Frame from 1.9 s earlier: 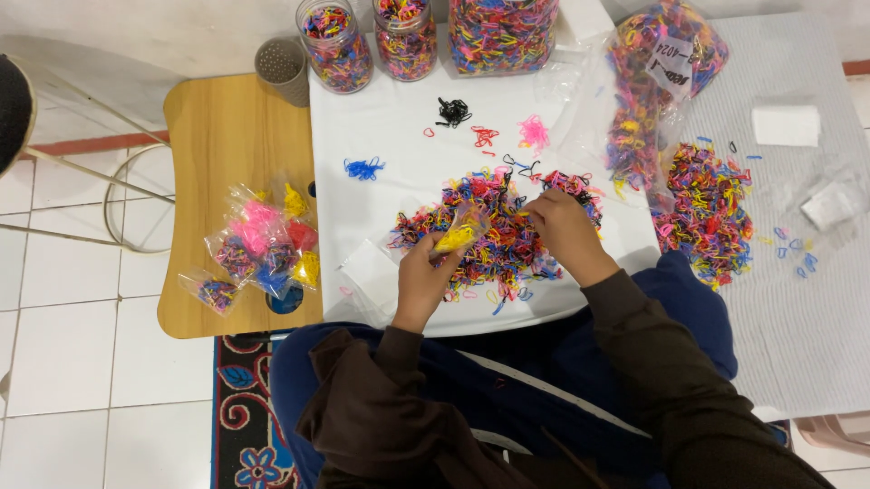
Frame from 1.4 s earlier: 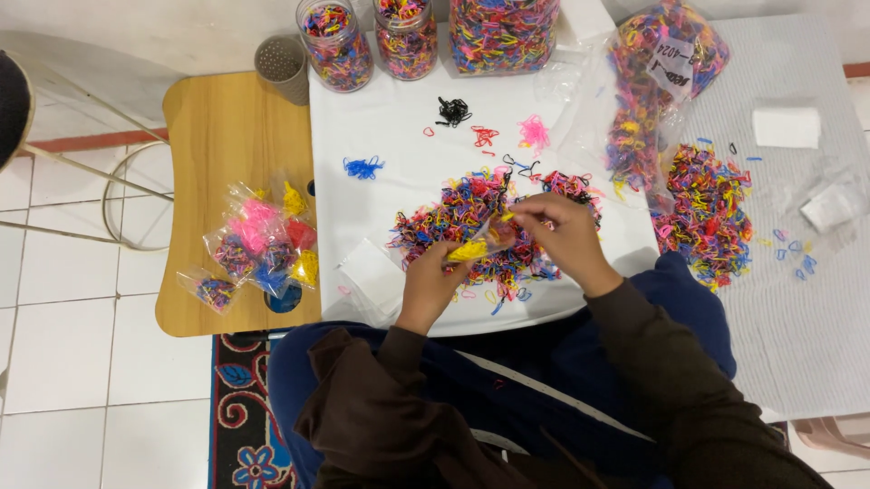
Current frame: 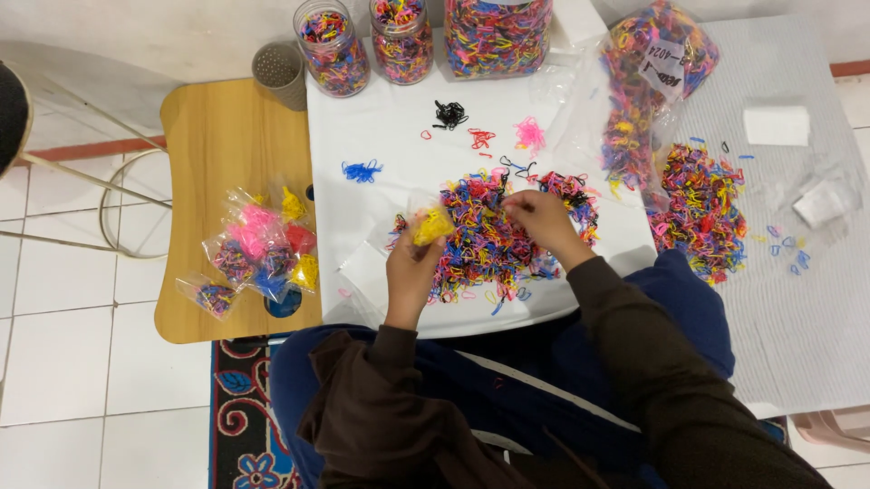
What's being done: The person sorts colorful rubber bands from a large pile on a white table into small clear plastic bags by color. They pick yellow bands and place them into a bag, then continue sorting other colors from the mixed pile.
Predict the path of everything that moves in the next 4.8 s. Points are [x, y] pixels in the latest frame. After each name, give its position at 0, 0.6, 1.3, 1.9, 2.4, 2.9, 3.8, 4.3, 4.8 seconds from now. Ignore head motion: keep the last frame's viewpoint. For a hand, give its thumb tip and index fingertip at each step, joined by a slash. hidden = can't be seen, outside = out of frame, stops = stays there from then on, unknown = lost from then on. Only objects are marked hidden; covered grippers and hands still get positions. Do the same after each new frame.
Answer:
small clear bag of yellow bands: [431, 224] [411, 219] [351, 193] [363, 201] [460, 227] [487, 245] [433, 210] [443, 216] [442, 214]
yellow rubber band: hidden hidden hidden [508, 226] [517, 202] [508, 227] hidden hidden hidden
yellow rubber band: hidden hidden hidden hidden hidden hidden hidden [520, 201] [564, 204]
left hand: [442, 237]/[424, 223] [424, 228]/[409, 216] [364, 208]/[351, 197] [376, 212]/[363, 200] [458, 244]/[452, 230] [479, 258]/[475, 244] [438, 223]/[427, 212] [445, 226]/[435, 216] [443, 226]/[435, 215]
right hand: [507, 210]/[505, 204] [482, 245]/[469, 229] [514, 278]/[513, 275] [519, 235]/[513, 229] [524, 202]/[523, 191] [516, 229]/[513, 219] [503, 233]/[498, 230] [528, 204]/[527, 197] [566, 206]/[562, 201]

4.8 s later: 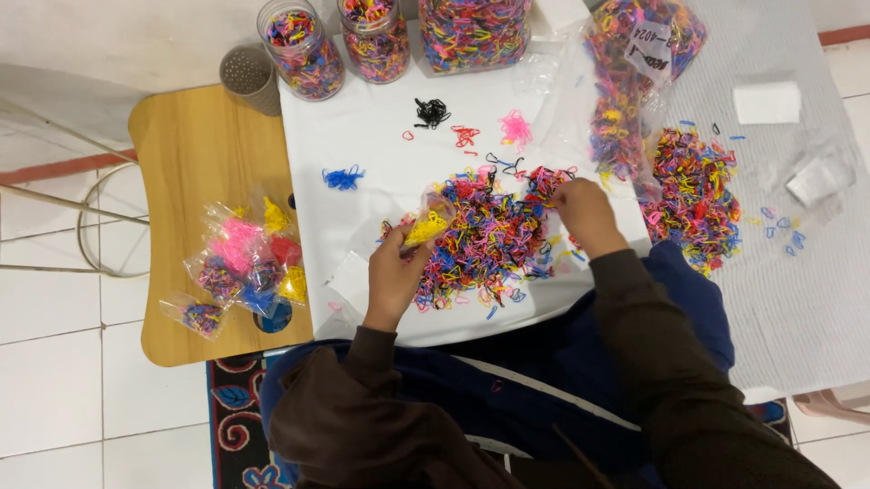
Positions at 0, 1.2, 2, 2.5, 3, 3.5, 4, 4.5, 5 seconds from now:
small clear bag of yellow bands: [428, 225] [457, 233] [466, 241] [396, 170] [377, 159] stops
yellow rubber band: [555, 201] [521, 207] hidden hidden hidden hidden hidden hidden hidden
left hand: [430, 238]/[421, 227] [452, 250]/[445, 238] [478, 258]/[466, 242] [368, 228]/[350, 220] [367, 224]/[352, 216] [434, 235]/[429, 224] [440, 279]/[429, 265] [487, 258]/[475, 234] [471, 249]/[467, 237]
right hand: [557, 202]/[553, 198] [534, 202]/[519, 194] [478, 256]/[487, 200] [399, 148]/[397, 147] [395, 135]/[390, 120] [536, 259]/[528, 245] [503, 234]/[503, 230] [490, 248]/[485, 245] [487, 249]/[483, 245]

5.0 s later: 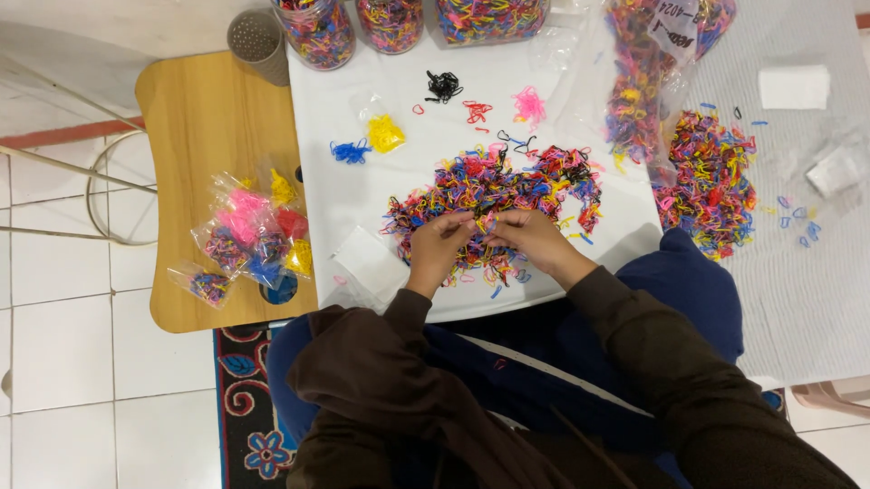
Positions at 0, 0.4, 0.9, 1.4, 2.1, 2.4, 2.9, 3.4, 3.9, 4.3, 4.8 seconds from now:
pinch of pink rubber bands: [481, 223] [484, 224] [478, 223] [481, 225] [472, 219] [470, 213] [479, 218] [518, 153] [536, 96] [521, 106] [537, 93]
left hand: [474, 225]/[471, 213] [481, 226]/[481, 221] [471, 219]/[471, 215] [480, 225]/[479, 218] [472, 219]/[463, 216] [468, 214]/[466, 211] [477, 219]/[477, 214] [466, 213]/[465, 198] [451, 210]/[455, 199] stops
right hand: [490, 226]/[487, 222] [489, 227]/[485, 221] [489, 224]/[480, 218] [484, 230]/[480, 220] [486, 228]/[478, 212] [498, 218]/[475, 204] [480, 229]/[479, 211] [516, 157]/[515, 158] [544, 96]/[537, 89] [519, 119]/[519, 113] [543, 89]/[539, 89]

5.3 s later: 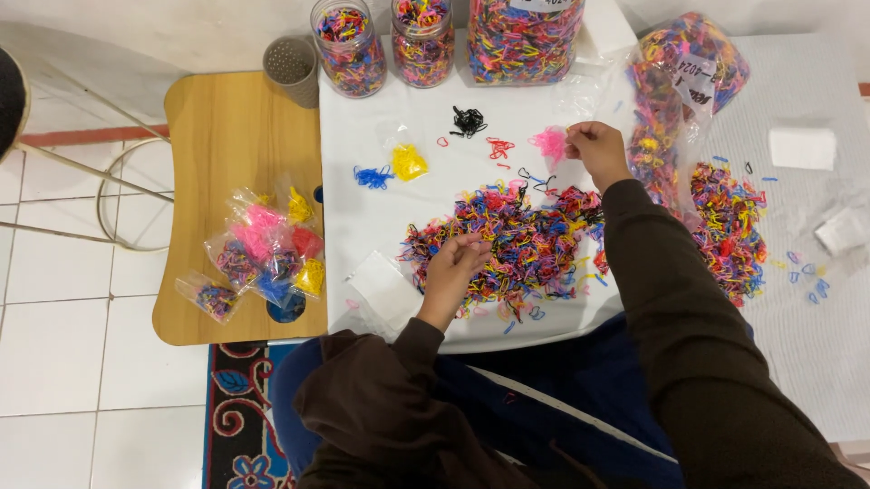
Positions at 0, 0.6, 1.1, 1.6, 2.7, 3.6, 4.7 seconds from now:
small clump of mixed rubber bands: [579, 206] [587, 212] [592, 214] [534, 238] hidden hidden hidden
left hand: [476, 245]/[480, 235] [474, 244]/[477, 233] [475, 248]/[478, 235] [482, 257]/[484, 246] [479, 286]/[477, 263] [473, 288]/[472, 265] [469, 261]/[467, 258]
right hand: [571, 133]/[568, 133] [541, 212]/[542, 203] [596, 238]/[613, 207] [530, 264]/[520, 249] [518, 265]/[495, 257] [496, 254]/[472, 235] [539, 247]/[535, 236]

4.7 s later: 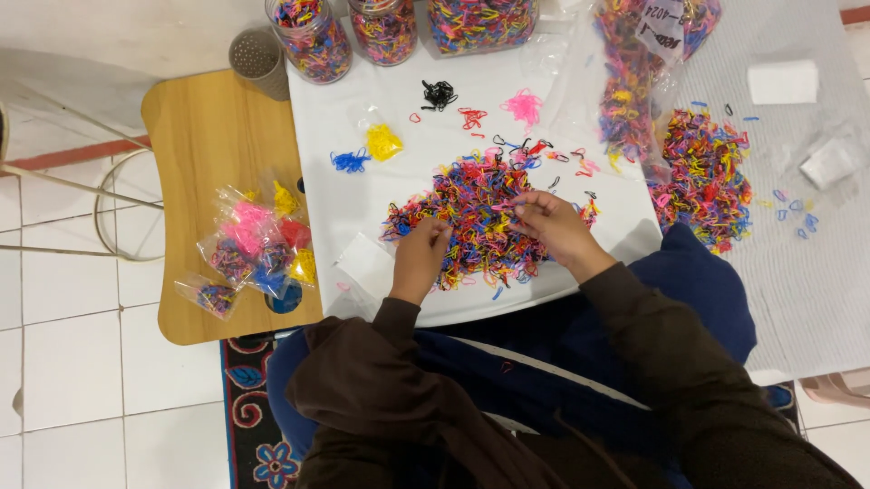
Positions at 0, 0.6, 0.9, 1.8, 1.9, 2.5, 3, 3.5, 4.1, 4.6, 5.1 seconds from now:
pink rubber band: [506, 205] [464, 235] [470, 229] hidden hidden hidden hidden hidden hidden hidden hidden
pinch of yellow rubber bands: hidden hidden hidden hidden [492, 218] [468, 222] [464, 225] [465, 220] [465, 228] [467, 217] [441, 196]
left hand: [449, 232]/[448, 231] [471, 241]/[469, 230] [470, 240]/[463, 222] [470, 261]/[472, 241] [467, 260]/[466, 244] [465, 231]/[455, 210] [462, 229]/[460, 221] [462, 227]/[458, 217] [463, 226]/[463, 220] [454, 220]/[454, 217] [391, 218]/[389, 213]
right hand: [517, 211]/[513, 202] [470, 237]/[468, 223] [480, 225]/[475, 220] [486, 232]/[482, 223] [484, 226]/[483, 221] [477, 221]/[464, 206] [474, 226]/[467, 212] [465, 230]/[463, 204] [470, 233]/[462, 222] [476, 225]/[472, 217] [440, 202]/[441, 195]

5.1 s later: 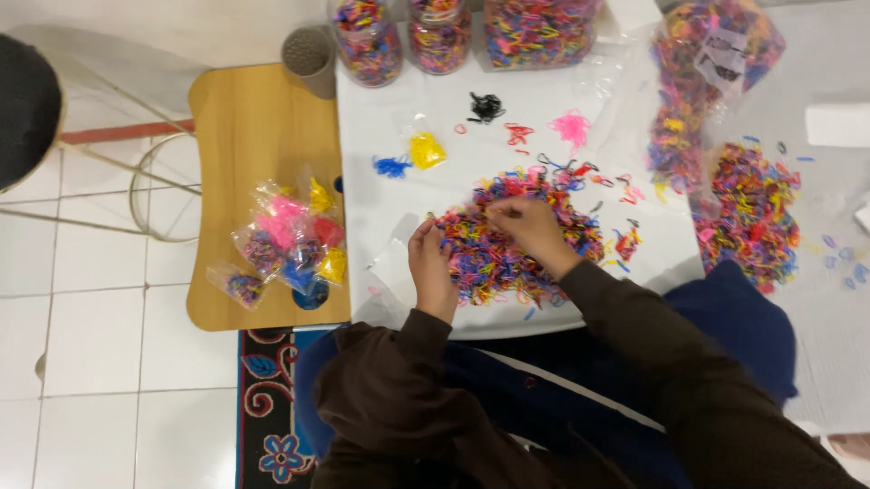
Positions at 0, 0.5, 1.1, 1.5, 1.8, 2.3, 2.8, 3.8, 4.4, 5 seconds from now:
pinch of yellow rubber bands: [488, 212] [386, 199] [394, 204] stops
small tangle of colored rubber bands: hidden hidden hidden hidden [526, 221] [515, 233] [505, 222] [513, 225] [512, 229] [508, 238]
left hand: [436, 230]/[432, 223] [391, 237]/[384, 235] [464, 222]/[462, 217] [501, 267]/[498, 243] [501, 251]/[498, 242] [523, 242]/[514, 224] [494, 228]/[495, 215] [509, 231]/[500, 218] [501, 229]/[499, 221] [509, 237]/[506, 226]
right hand: [485, 217]/[485, 210] [393, 202]/[384, 202] [515, 223]/[504, 214] [510, 259]/[501, 244] [523, 231]/[522, 225] [518, 236]/[516, 226] [530, 225]/[515, 212] [527, 229]/[526, 215] [523, 231]/[522, 221] [514, 241]/[514, 232]

